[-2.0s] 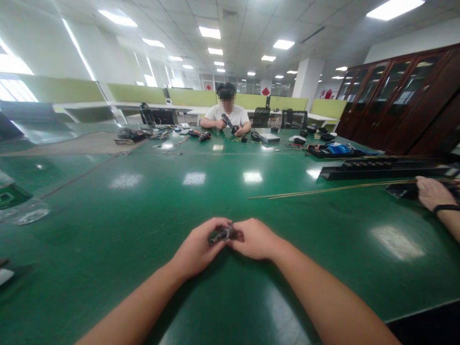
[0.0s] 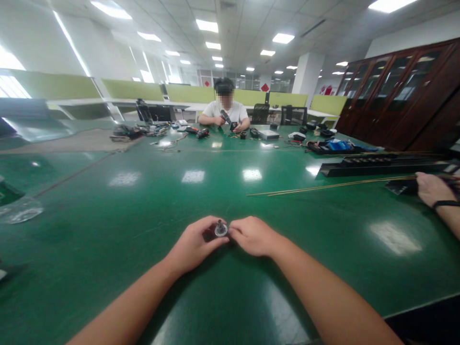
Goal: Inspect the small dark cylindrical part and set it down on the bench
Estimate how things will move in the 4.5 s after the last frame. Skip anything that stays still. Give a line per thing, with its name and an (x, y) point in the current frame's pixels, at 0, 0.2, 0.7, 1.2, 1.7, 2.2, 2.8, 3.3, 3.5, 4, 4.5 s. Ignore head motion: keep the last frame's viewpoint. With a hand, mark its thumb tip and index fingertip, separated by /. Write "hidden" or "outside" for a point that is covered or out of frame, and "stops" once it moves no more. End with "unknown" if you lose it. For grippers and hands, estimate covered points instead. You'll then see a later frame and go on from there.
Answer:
small dark cylindrical part with silver ring: (221, 229) (218, 224) (218, 224) (218, 221) (221, 228) (221, 226) (221, 226) (220, 225) (219, 224) (216, 222) (215, 221)
left hand: (227, 238)/(227, 229) (226, 231)/(223, 224) (222, 230)/(221, 221) (223, 228)/(223, 218) (224, 233)/(222, 223) (226, 232)/(224, 221) (224, 231)/(224, 220) (223, 230)/(222, 220) (222, 229)/(221, 219) (220, 227)/(218, 216) (218, 227)/(217, 215)
right hand: (229, 231)/(231, 240) (227, 235)/(229, 239) (227, 238)/(228, 238) (232, 229)/(230, 209) (231, 231)/(227, 224) (229, 231)/(226, 228) (229, 230)/(227, 229) (229, 230)/(228, 227) (230, 228)/(229, 226) stops

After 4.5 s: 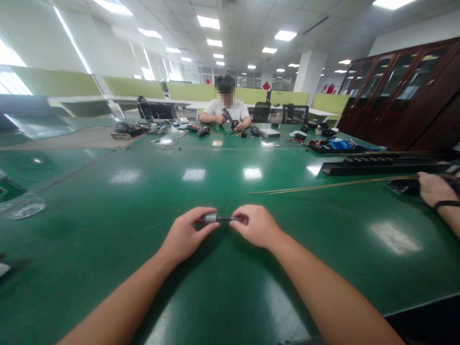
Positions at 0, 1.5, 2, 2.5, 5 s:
small dark cylindrical part with silver ring: (215, 218) hidden hidden outside hidden
right hand: (232, 224)/(232, 222) (226, 235)/(227, 232) (226, 236)/(227, 232) (224, 233)/(224, 234) (221, 259)/(220, 245)

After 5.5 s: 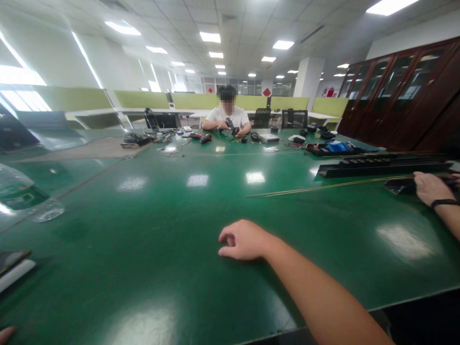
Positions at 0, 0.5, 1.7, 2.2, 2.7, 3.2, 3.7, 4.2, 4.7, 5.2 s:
small dark cylindrical part with silver ring: hidden (123, 219) (217, 227) (218, 227) (222, 224) stops
right hand: (221, 255)/(220, 244) (223, 246)/(223, 239) (228, 238)/(228, 237) (228, 238)/(228, 236) (236, 224)/(230, 213) (234, 227)/(229, 224) (232, 228)/(228, 226) stops

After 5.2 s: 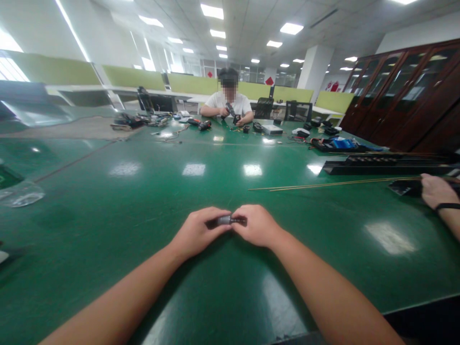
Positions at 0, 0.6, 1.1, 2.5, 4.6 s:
small dark cylindrical part with silver ring: (226, 219) (226, 219) (225, 218) (219, 216) outside
left hand: (229, 226)/(231, 216) (229, 225)/(230, 215) (227, 224)/(229, 214) (222, 221)/(223, 210) (137, 248)/(140, 234)
right hand: (233, 224)/(231, 223) (233, 224)/(232, 223) (234, 224)/(233, 221) (237, 220)/(236, 219) (223, 228)/(226, 232)

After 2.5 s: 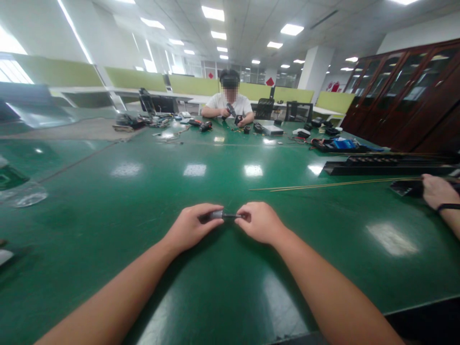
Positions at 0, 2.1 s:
small dark cylindrical part with silver ring: (219, 216) outside
left hand: (222, 221)/(223, 210) (138, 247)/(141, 234)
right hand: (237, 220)/(237, 219) (223, 228)/(226, 232)

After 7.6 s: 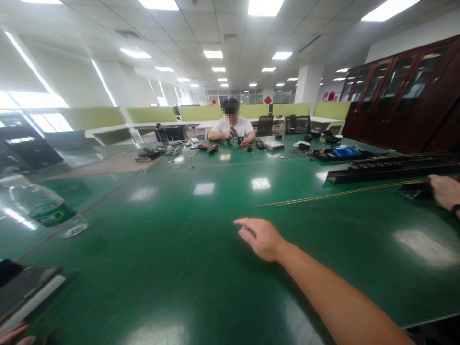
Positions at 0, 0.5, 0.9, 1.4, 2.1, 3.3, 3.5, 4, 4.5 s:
small dark cylindrical part with silver ring: (131, 289) (197, 254) (239, 232) (238, 237) (238, 235) (240, 234) stops
right hand: (242, 232)/(235, 224) (243, 232)/(239, 235) (249, 235)/(248, 232) (242, 249)/(248, 244) (240, 247)/(248, 243) (240, 245)/(250, 244) (240, 244)/(250, 242) (247, 242)/(244, 227) (248, 237)/(244, 229)

